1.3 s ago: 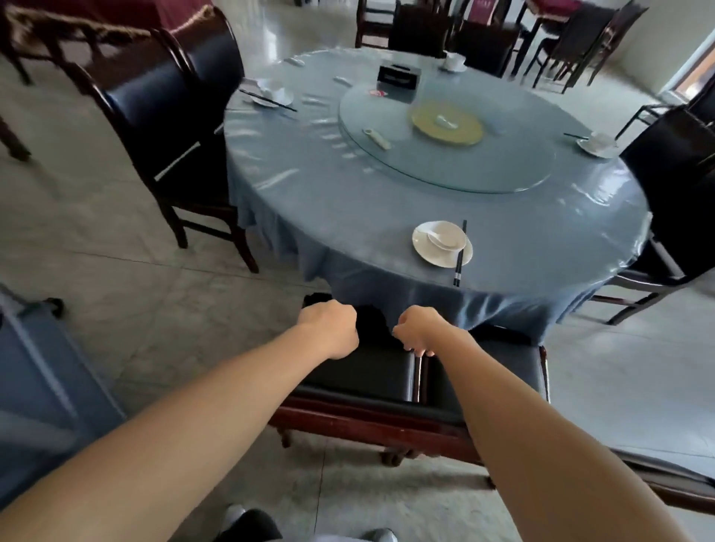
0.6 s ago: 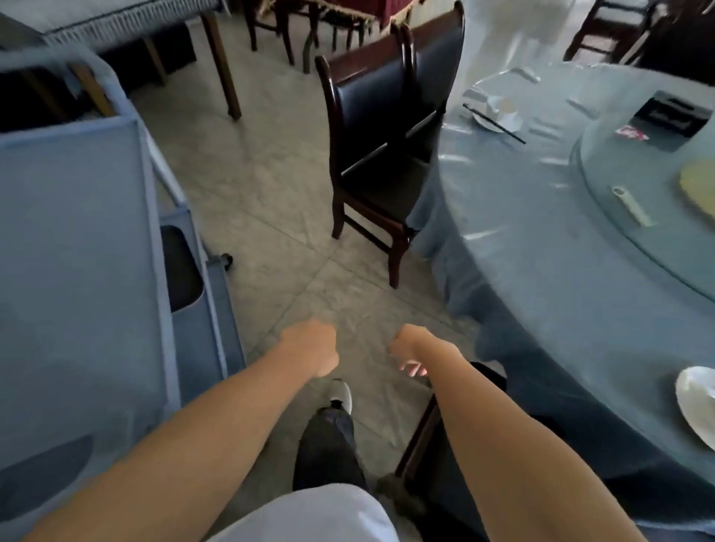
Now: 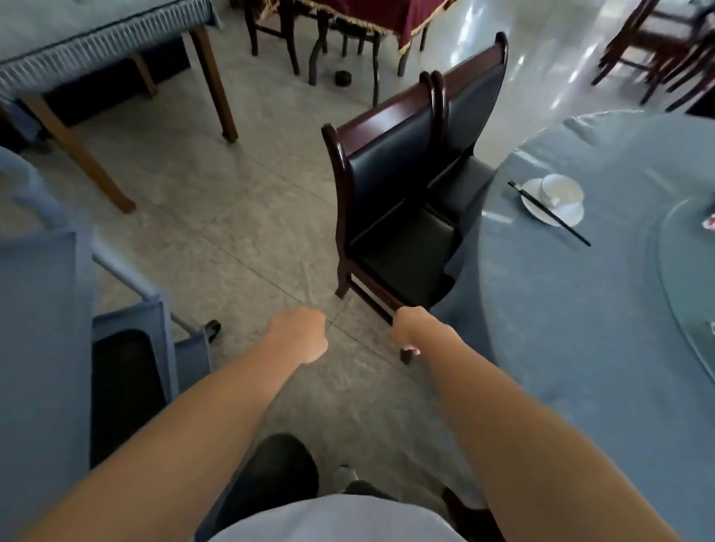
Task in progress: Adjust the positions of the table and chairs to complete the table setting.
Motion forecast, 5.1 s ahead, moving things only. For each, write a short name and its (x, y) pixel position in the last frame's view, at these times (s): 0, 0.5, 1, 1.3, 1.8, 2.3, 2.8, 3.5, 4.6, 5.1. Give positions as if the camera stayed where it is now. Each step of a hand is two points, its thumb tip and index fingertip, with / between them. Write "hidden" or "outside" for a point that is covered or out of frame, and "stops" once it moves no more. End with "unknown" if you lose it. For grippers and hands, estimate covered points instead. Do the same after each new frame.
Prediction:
white saucer plate: (551, 209) (551, 209) (551, 209) (551, 209) (551, 209) (551, 209) (551, 209) (535, 201) (524, 157) (524, 157)
left hand: (313, 329)/(308, 340) (349, 135)/(344, 139) (405, 49)/(401, 56) (446, 48)/(442, 54) (522, 81)/(521, 90) (550, 174)/(559, 177) (552, 170)/(553, 176) (559, 182)/(543, 186) (566, 154)/(575, 158) (537, 177)/(555, 175)
right hand: (399, 336)/(402, 337) (389, 166)/(392, 178) (432, 88)/(431, 108) (456, 86)/(453, 106) (500, 103)/(488, 122) (515, 213)/(523, 233) (517, 211)/(523, 227) (517, 209)/(534, 223) stops

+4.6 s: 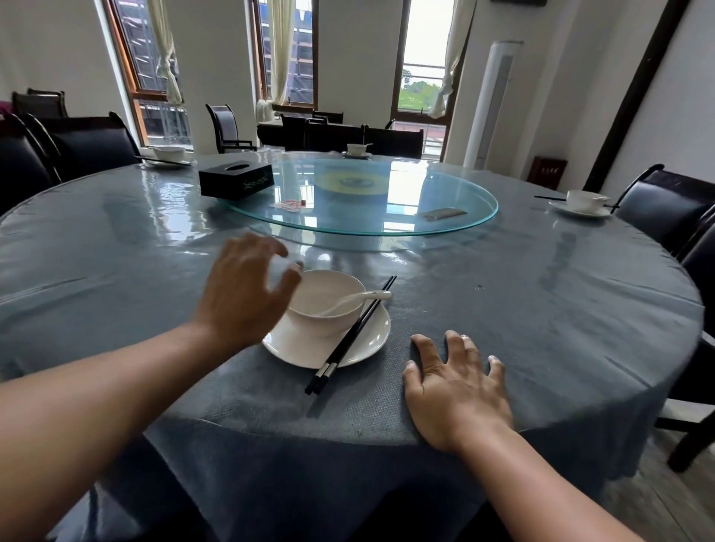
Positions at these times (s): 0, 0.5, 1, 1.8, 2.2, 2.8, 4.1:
pair of black chopsticks: (352, 334) (352, 334) (356, 332) (364, 329) (363, 331) (367, 339) (367, 339)
white ceramic spoon: (355, 298) (355, 298) (355, 298) (355, 298) (355, 298) (355, 298) (370, 293)
left hand: (302, 260)/(285, 257) (358, 316)/(338, 287) (359, 368)/(331, 359) (376, 365)/(362, 358) (383, 352)/(354, 350) (335, 297)/(314, 271) (359, 294)/(358, 290)

